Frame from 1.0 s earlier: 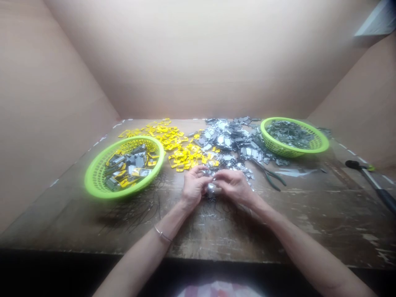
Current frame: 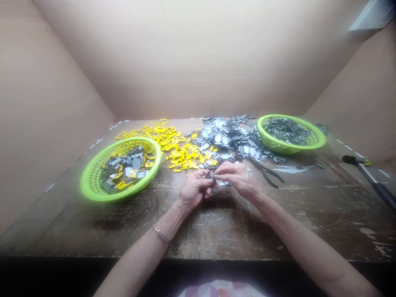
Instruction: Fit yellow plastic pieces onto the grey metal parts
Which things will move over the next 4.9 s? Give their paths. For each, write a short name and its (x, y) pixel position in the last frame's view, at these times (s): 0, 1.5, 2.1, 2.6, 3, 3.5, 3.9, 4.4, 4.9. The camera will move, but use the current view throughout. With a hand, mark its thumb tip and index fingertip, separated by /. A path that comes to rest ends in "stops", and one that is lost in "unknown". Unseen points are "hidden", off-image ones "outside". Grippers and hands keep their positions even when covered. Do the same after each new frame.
grey metal part: (211, 176) (204, 182) (205, 182) (202, 174) (213, 175) (213, 177) (213, 177) (203, 177) (206, 174)
left hand: (214, 181)/(213, 178) (205, 172)/(203, 178) (206, 170)/(209, 176) (200, 168)/(200, 161) (213, 179)/(215, 181) (213, 179)/(214, 179) (215, 180)/(216, 171) (205, 172)/(204, 164) (208, 175)/(209, 162)
right hand: (218, 177)/(215, 177) (212, 180)/(209, 181) (211, 186)/(206, 189) (206, 182)/(203, 186) (220, 174)/(219, 177) (216, 174)/(220, 178) (216, 176)/(217, 177) (226, 164)/(225, 162) (223, 166)/(221, 165)

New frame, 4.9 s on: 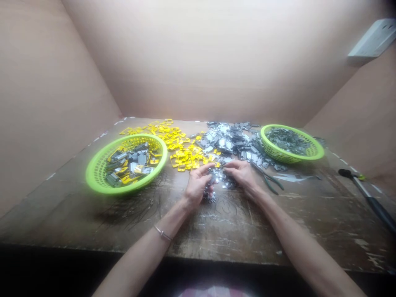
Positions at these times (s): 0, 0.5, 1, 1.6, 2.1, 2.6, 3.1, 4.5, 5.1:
grey metal part: (211, 175) (214, 175) (214, 176) (215, 180) (209, 186) (209, 183) (209, 183) (215, 181) (204, 169)
left hand: (214, 176)/(214, 164) (217, 178)/(216, 165) (217, 178)/(217, 172) (217, 179)/(215, 178) (214, 173)/(214, 176) (210, 170)/(209, 177) (211, 170)/(211, 176) (216, 177)/(214, 174) (202, 166)/(204, 163)
right hand: (227, 169)/(225, 168) (222, 172)/(220, 171) (229, 168)/(228, 167) (221, 178)/(219, 177) (218, 180)/(215, 180) (218, 179)/(214, 178) (218, 178)/(215, 177) (219, 177)/(222, 183) (233, 163)/(231, 162)

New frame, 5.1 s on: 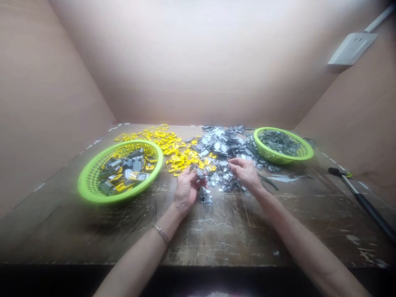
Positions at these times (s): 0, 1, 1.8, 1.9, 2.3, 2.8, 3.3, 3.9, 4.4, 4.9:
grey metal part: (200, 173) (199, 174) (200, 175) (200, 175) (206, 178) (207, 179) (205, 178) (207, 176) (206, 177) (205, 180)
small silver metal plate: hidden hidden (222, 151) (222, 151) (210, 171) (210, 173) (207, 175) (208, 174) hidden hidden
left hand: (198, 171)/(200, 168) (196, 170)/(198, 168) (198, 170)/(200, 170) (198, 171)/(201, 170) (204, 175)/(207, 172) (205, 175)/(207, 172) (202, 174)/(205, 172) (204, 175)/(203, 169) stops
right hand: (228, 166)/(226, 165) (224, 162)/(222, 164) (222, 156)/(219, 150) (222, 157)/(221, 150) (214, 173)/(212, 171) (215, 173)/(211, 168) (214, 180)/(210, 178) (215, 175)/(210, 174) (211, 177)/(207, 177) (209, 180)/(205, 179)

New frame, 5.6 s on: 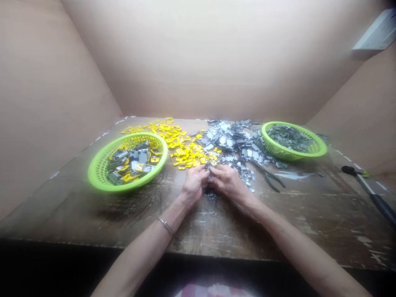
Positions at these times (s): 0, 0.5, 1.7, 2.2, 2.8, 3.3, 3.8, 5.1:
grey metal part: (209, 172) (201, 173) (208, 172) (209, 172) (214, 177) (211, 186) (203, 181) (206, 178)
left hand: (212, 172)/(213, 169) (204, 168)/(203, 168) (210, 178)/(213, 176) (210, 179)/(215, 177) (219, 184)/(222, 181) (218, 177)/(216, 179) (207, 170)/(205, 171) (210, 172)/(211, 170)
right hand: (211, 179)/(209, 171) (209, 176)/(209, 170) (217, 178)/(211, 176) (218, 178)/(211, 166) (217, 183)/(216, 173) (214, 179)/(213, 169) (208, 162)/(212, 164) (212, 173)/(207, 172)

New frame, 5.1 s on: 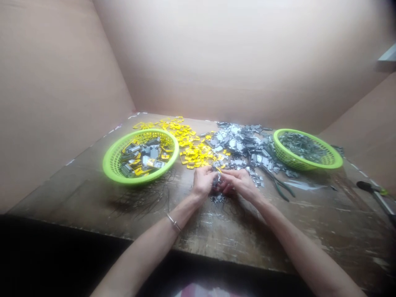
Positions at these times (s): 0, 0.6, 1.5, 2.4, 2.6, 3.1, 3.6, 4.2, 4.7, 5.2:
pliers with dark green handles: (277, 182) (277, 182) (278, 177) (271, 209) (262, 206) (257, 211) (251, 210) (269, 188) (259, 192) (261, 189)
grey metal part: (216, 179) (218, 180) (214, 179) (220, 198) (218, 198) (214, 203) (212, 206) (208, 175) (239, 194) (232, 198)
yellow plastic piece: (218, 171) (218, 172) (216, 167) (231, 188) (228, 188) (224, 192) (222, 195) (213, 178) (238, 198) (235, 195)
left hand: (220, 173)/(221, 172) (219, 173)/(217, 178) (218, 169)/(217, 169) (233, 192)/(233, 180) (231, 193)/(231, 180) (226, 199)/(228, 186) (225, 201)/(226, 189) (210, 167)/(208, 164) (240, 188)/(238, 177) (231, 192)/(236, 196)
right hand: (223, 174)/(217, 173) (221, 177)/(216, 180) (270, 180)/(277, 180) (268, 220)/(265, 213) (265, 220)/(262, 211) (257, 224)/(247, 213) (253, 220)/(255, 222) (256, 200)/(252, 196) (247, 201)/(245, 195) (245, 203)/(246, 191)

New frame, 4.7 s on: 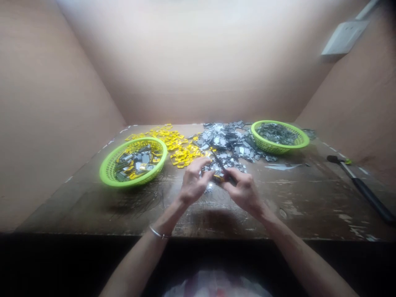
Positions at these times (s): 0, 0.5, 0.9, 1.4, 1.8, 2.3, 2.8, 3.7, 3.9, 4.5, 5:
pliers with dark green handles: (225, 170) (223, 167) (223, 166) (225, 165) (226, 164) (219, 165) (217, 169) (223, 172) (221, 181) (223, 185) (225, 186)
grey metal part: (216, 177) (210, 181) (209, 180) (210, 179) (211, 177) (206, 178) (206, 178) (197, 174) (196, 176) (197, 181) (199, 181)
yellow plastic piece: (215, 181) (212, 179) (212, 177) (212, 177) (212, 175) (207, 174) (208, 175) (198, 172) (197, 173) (198, 179) (200, 178)
left hand: (215, 172)/(214, 164) (209, 177)/(215, 180) (209, 176)/(215, 177) (209, 174)/(214, 175) (209, 176)/(212, 178) (208, 176)/(209, 176) (207, 176)/(210, 174) (199, 175)/(200, 172) (200, 177)/(200, 174) (204, 183)/(203, 184) (205, 181)/(203, 184)
right hand: (223, 182)/(221, 178) (220, 183)/(220, 174) (219, 182)/(220, 176) (220, 176)/(219, 171) (220, 173)/(219, 169) (216, 179)/(214, 172) (217, 179)/(211, 174) (225, 186)/(218, 178) (229, 198)/(214, 182) (229, 193)/(219, 194) (230, 192)/(221, 193)

